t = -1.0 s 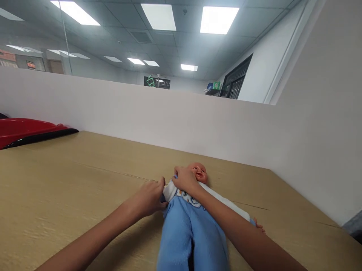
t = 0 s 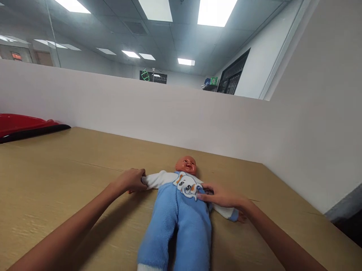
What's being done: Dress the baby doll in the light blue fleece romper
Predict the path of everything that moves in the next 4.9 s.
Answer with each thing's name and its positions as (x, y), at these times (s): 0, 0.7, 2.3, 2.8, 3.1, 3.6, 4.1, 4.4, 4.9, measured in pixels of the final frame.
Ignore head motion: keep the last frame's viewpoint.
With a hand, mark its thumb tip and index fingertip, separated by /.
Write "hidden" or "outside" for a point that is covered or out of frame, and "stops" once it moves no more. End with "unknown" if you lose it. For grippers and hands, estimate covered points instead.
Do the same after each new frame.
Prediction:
left hand: (143, 187)/(144, 181) (207, 198)/(207, 194) (209, 193)/(207, 192) (203, 181)/(202, 180) (201, 179)/(201, 177) (193, 178)/(197, 177) (183, 180)/(183, 177) (167, 184)/(166, 189) (169, 183)/(167, 183)
right hand: (195, 196)/(198, 199) (227, 212)/(230, 202) unknown

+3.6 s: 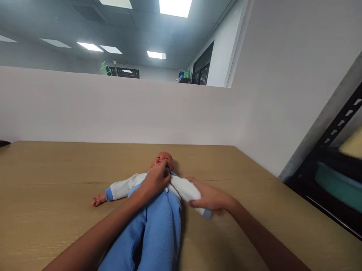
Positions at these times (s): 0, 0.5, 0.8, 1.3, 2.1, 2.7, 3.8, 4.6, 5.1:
baby doll: (158, 191) (159, 189) (159, 189) (159, 189) (165, 188) (152, 184) hidden (151, 180) (150, 182)
light blue fleece romper: (152, 215) (152, 213) (152, 214) (158, 214) (157, 221) (123, 218) (126, 213) (127, 215) (129, 212)
left hand: (167, 173)/(170, 171) (154, 178)/(155, 174) (137, 186)/(139, 191) (140, 185)/(138, 184) (201, 162)/(197, 152) (140, 134)/(150, 143) unknown
right hand: (189, 205)/(183, 180) (189, 194)/(187, 186) (180, 198)/(183, 202) (189, 198)/(189, 195) (196, 202)/(197, 202) (169, 222)/(164, 211) (156, 197)/(162, 195) (143, 172)/(141, 170) (144, 170)/(144, 169)

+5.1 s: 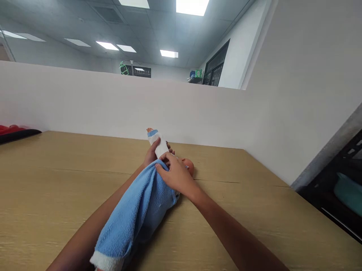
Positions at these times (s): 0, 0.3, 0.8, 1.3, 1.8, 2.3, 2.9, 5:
baby doll: (162, 177) (162, 178) (163, 176) (160, 175) (158, 175) (167, 175) (180, 187) (183, 191)
light blue fleece romper: (144, 201) (144, 202) (144, 203) (135, 197) (135, 198) (146, 204) (164, 216) (182, 213)
left hand: (161, 138)/(166, 144) (162, 139)/(167, 144) (157, 138)/(162, 144) (149, 139)/(156, 144) (147, 142)/(158, 144) (161, 141)/(169, 144) (187, 159)/(187, 159) (200, 191)/(208, 186)
right hand: (158, 165)/(159, 164) (161, 167)/(163, 165) (164, 169)/(172, 172) (179, 210)/(181, 203) (168, 210)/(171, 209) (189, 200)/(190, 200) (196, 195)/(195, 194) (218, 173)/(205, 181)

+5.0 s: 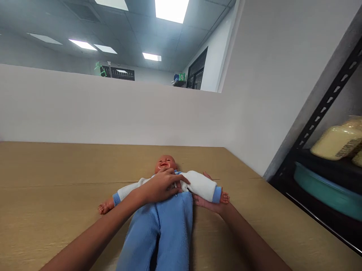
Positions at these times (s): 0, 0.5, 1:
left hand: (181, 192)/(189, 186) (151, 177)/(150, 175) (147, 182)/(150, 189)
right hand: (199, 172)/(187, 181) (197, 185)/(197, 191) (189, 185)/(186, 186)

